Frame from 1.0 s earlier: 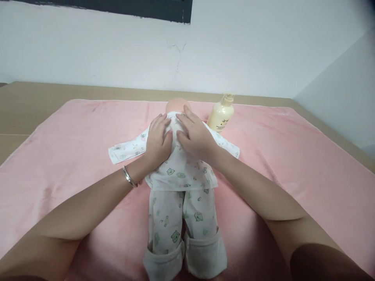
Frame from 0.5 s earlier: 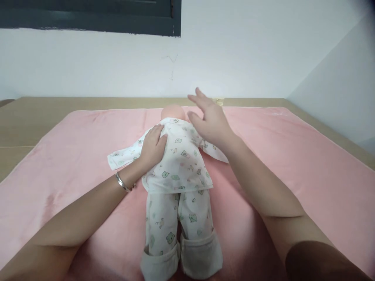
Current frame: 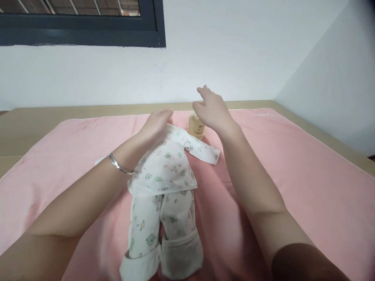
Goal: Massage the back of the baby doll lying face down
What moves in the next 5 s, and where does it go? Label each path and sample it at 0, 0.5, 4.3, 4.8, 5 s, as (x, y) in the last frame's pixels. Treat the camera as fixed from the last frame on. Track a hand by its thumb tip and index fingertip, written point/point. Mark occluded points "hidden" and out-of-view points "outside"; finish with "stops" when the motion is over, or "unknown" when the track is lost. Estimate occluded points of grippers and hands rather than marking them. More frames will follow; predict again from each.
left hand: (171, 109)/(175, 113) (175, 83)/(192, 97) unknown
right hand: (196, 103)/(192, 90) (190, 103)/(190, 103) unknown

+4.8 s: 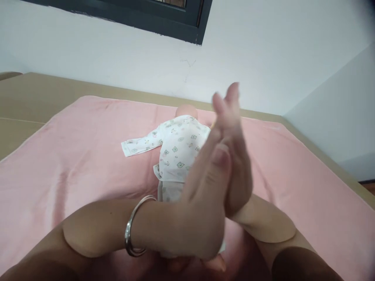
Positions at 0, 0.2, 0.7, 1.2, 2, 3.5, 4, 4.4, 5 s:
baby doll in white patterned pajamas: (179, 169) (179, 169) (179, 169) (187, 168) (184, 169) (181, 173) stops

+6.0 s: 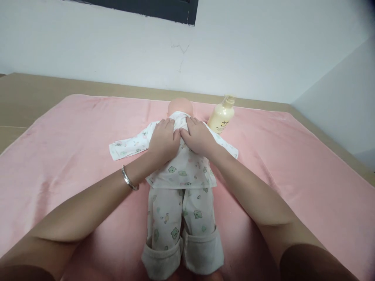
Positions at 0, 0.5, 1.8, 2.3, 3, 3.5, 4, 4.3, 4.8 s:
left hand: (176, 130)/(177, 125) (175, 128)/(176, 128) (176, 129)/(177, 127) (179, 134)/(180, 127) (177, 131)/(180, 136) (177, 125)/(176, 125) (177, 126)/(175, 123) (174, 126)/(171, 116) (172, 127)/(170, 117)
right hand: (183, 127)/(185, 121) (182, 129)/(185, 125) (182, 132)/(182, 126) (186, 126)/(185, 125) (184, 125)/(184, 126) (184, 124)/(184, 125) (184, 124)/(185, 126) (184, 122)/(187, 103) (180, 127)/(180, 118)

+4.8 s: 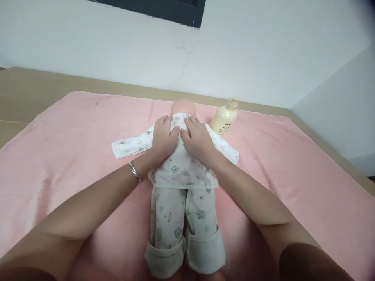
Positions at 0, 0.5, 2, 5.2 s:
left hand: (176, 127)/(174, 118) (177, 127)/(177, 120) (207, 78)/(220, 89) (158, 93)/(172, 89)
right hand: (185, 128)/(184, 119) (190, 122)/(191, 104) (230, 106)/(225, 103) (188, 144)/(169, 126)

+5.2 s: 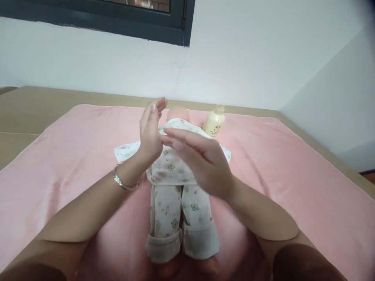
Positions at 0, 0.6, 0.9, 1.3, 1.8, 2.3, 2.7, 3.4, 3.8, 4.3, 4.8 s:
left hand: (153, 104)/(165, 100) (167, 130)/(172, 125) (167, 130)/(173, 126) (167, 131)/(174, 127) (173, 132)/(172, 129) (176, 133)/(175, 129) (175, 132)/(175, 133) (177, 135)/(174, 128) (173, 129)/(174, 134) (171, 132)/(173, 136) (177, 136)/(176, 132)
right hand: (174, 141)/(161, 129) (174, 137)/(179, 126) (176, 135)/(173, 127) (172, 144)/(171, 131) (180, 129)/(184, 126) (182, 132)/(183, 136) (182, 136)/(184, 138) (182, 133)/(181, 133) (179, 138)/(181, 130) (180, 138)/(182, 128) (181, 130)/(182, 128)

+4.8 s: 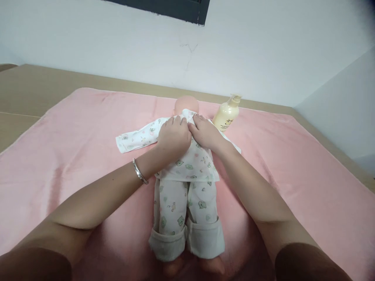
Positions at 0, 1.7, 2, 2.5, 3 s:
left hand: (185, 128)/(184, 124) (181, 121)/(182, 119) (169, 118)/(174, 119) (166, 110)/(170, 106) (170, 108)/(173, 106)

